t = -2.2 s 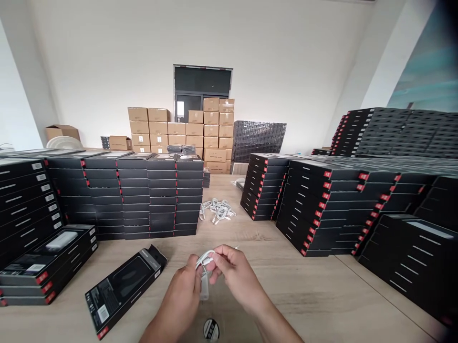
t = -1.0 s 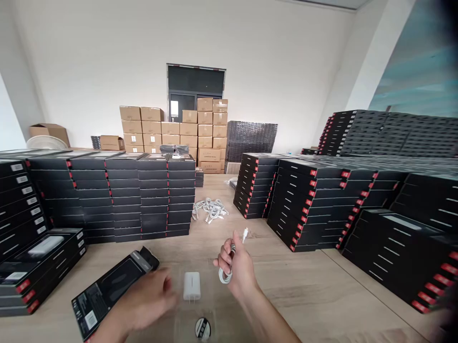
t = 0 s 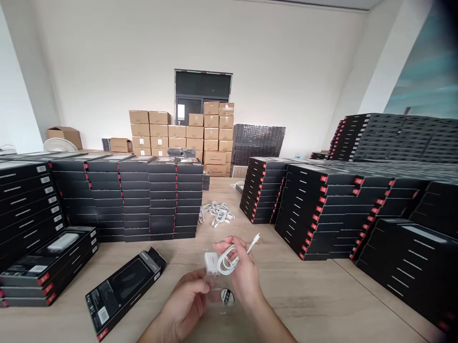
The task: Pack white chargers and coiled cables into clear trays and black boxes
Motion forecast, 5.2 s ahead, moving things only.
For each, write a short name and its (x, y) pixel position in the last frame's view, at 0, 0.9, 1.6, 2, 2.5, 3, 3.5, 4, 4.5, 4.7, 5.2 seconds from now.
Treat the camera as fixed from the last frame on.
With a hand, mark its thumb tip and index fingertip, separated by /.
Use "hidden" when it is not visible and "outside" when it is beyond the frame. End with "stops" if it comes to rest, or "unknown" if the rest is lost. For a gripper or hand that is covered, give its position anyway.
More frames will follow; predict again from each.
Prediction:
white coiled cable: (228, 261) (200, 266) (203, 272) (193, 277) (193, 276) (199, 284) (197, 289) (193, 290) (189, 285) stops
clear tray with white charger: (218, 278) (190, 252) (195, 255) (187, 260) (186, 258) (193, 264) (192, 269) (188, 271) (183, 266) stops
left hand: (212, 288)/(211, 270) (196, 258)/(193, 247) (202, 262)/(197, 249) (187, 260)/(183, 235) (186, 256)/(180, 233) (197, 261)/(189, 236) (197, 267)/(192, 239) (194, 268)/(191, 242) (186, 267)/(183, 235) (187, 267)/(183, 236) (189, 270)/(184, 237)
right hand: (233, 238)/(226, 241) (215, 249)/(206, 241) (203, 263)/(201, 256) (198, 263)/(194, 253) (208, 254)/(202, 243) (208, 257)/(206, 238) (210, 259)/(198, 246) (206, 265)/(194, 251) (204, 267)/(191, 243) (204, 260)/(193, 244) (202, 262)/(192, 244)

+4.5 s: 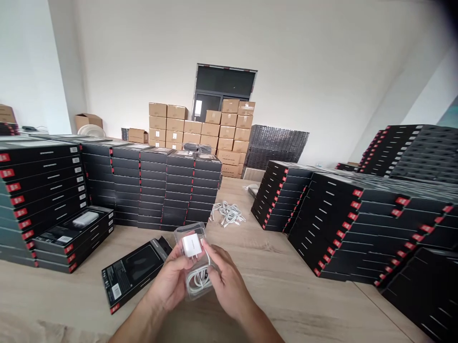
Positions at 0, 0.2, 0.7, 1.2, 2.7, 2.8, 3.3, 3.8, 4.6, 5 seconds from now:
left hand: (197, 262)/(195, 230) (198, 262)/(196, 231) (200, 266)/(196, 232) (190, 258)/(193, 228) (186, 260)/(192, 238) (185, 259)/(191, 237) (186, 261)/(193, 238) (187, 261)/(193, 238) (187, 261)/(193, 239) (188, 264)/(197, 242)
right hand: (213, 265)/(203, 240) (214, 259)/(205, 241) (212, 260)/(203, 241) (212, 264)/(211, 240) (210, 261)/(207, 258) (220, 253)/(224, 258) (226, 256)/(238, 263) (226, 258)/(236, 262) (231, 267)/(222, 246) (240, 241)/(219, 243)

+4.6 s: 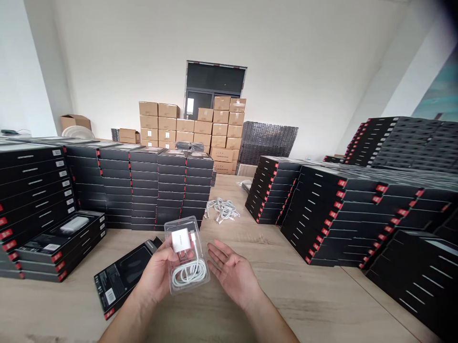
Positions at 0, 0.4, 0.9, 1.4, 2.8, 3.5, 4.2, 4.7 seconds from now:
white coiled cable: (189, 273) (190, 278) (201, 288) (194, 239) (208, 255) hidden hidden hidden
clear tray with white charger: (186, 254) (188, 257) (207, 270) (206, 236) (216, 241) (205, 262) (206, 268) (207, 268)
black retail box: (127, 275) (127, 275) (127, 275) (160, 271) (209, 259) (205, 263) (206, 266) (207, 266)
left hand: (181, 260)/(187, 237) (183, 263)/(191, 240) (178, 251)/(177, 233) (180, 277)/(184, 239) (212, 285)/(195, 229) (192, 251)/(196, 245) (191, 249)/(199, 248) (190, 252)/(199, 250)
right hand: (226, 262)/(217, 242) (233, 236)/(214, 239) (220, 247)/(220, 241) (227, 242)/(232, 227) (229, 243)/(223, 234) (221, 250)/(219, 248) (221, 251)/(216, 247) (226, 251)/(217, 250)

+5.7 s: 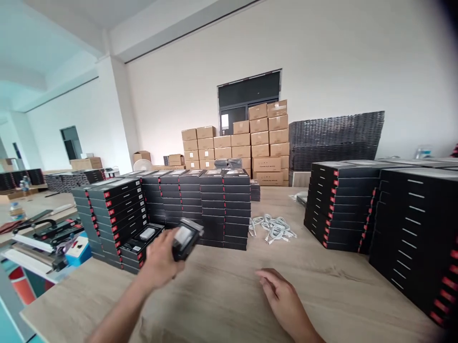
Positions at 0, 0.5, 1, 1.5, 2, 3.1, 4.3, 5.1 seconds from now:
black retail box: (180, 242) (144, 235) (149, 236) hidden hidden (143, 234) stops
black retail box: outside outside outside outside hidden (218, 253) (227, 278) (185, 283)
left hand: (179, 260)/(181, 229) (133, 261)/(156, 245) (137, 259)/(159, 245) (260, 306)/(269, 306) (261, 302)/(265, 305) (230, 259)/(211, 232) (234, 287)/(244, 253) (245, 320)/(262, 292)
right hand: (264, 277)/(255, 275) (265, 279)/(254, 278) (266, 281)/(254, 280) (291, 297)/(275, 284) unknown

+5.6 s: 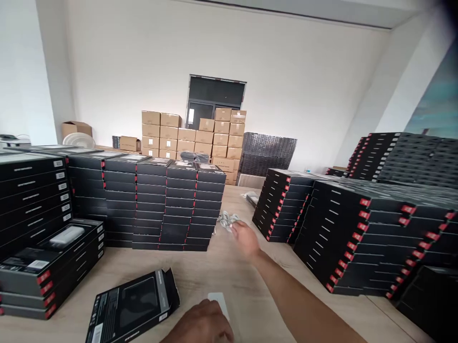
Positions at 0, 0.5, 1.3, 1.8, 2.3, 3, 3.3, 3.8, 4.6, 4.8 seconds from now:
clear tray with white charger: (219, 313) (229, 342) stops
white coiled cable: (230, 226) (222, 290) (220, 303) (234, 295) (234, 292) (229, 292) (228, 288) (223, 292) (222, 297) (222, 294)
left hand: outside/(234, 340) (225, 296)/(222, 304) (220, 297)/(222, 302) (222, 290)/(237, 313) (230, 308)/(237, 312) (225, 296)/(222, 289) (231, 300)/(227, 300) (226, 292)/(228, 298) (229, 303)/(227, 313) (226, 300)/(226, 313)
right hand: (230, 223)/(230, 222) (239, 274)/(229, 272) (237, 282)/(230, 282) (249, 271)/(239, 271) (250, 270)/(240, 265) (247, 276)/(241, 278) (243, 276)/(242, 289) (244, 278)/(235, 278) (231, 281)/(230, 293) (231, 281)/(230, 292)

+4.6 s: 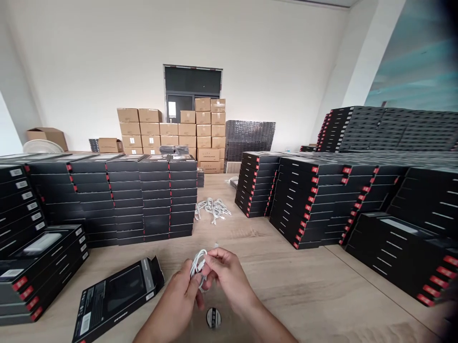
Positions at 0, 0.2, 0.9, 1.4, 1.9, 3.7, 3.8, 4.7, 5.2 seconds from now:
clear tray with white charger: (208, 301) (208, 301) (208, 301) (208, 301) (208, 301) (207, 296) (206, 290) (197, 244) (195, 246)
white coiled cable: (198, 266) (199, 263) (194, 267) (189, 264) (192, 274) (234, 264) (233, 259) (207, 263) (202, 261)
left hand: (204, 269)/(205, 277) (202, 268)/(204, 278) (200, 267)/(201, 270) (192, 262)/(193, 269) (196, 271)/(198, 272) (198, 283)/(180, 302) unknown
right hand: (204, 251)/(206, 261) (204, 251)/(205, 261) (199, 255)/(197, 252) (203, 254)/(200, 265) (204, 267)/(197, 279) (235, 230)/(233, 247) (235, 232)/(230, 246) (213, 244)/(210, 248) (206, 263)/(202, 238)

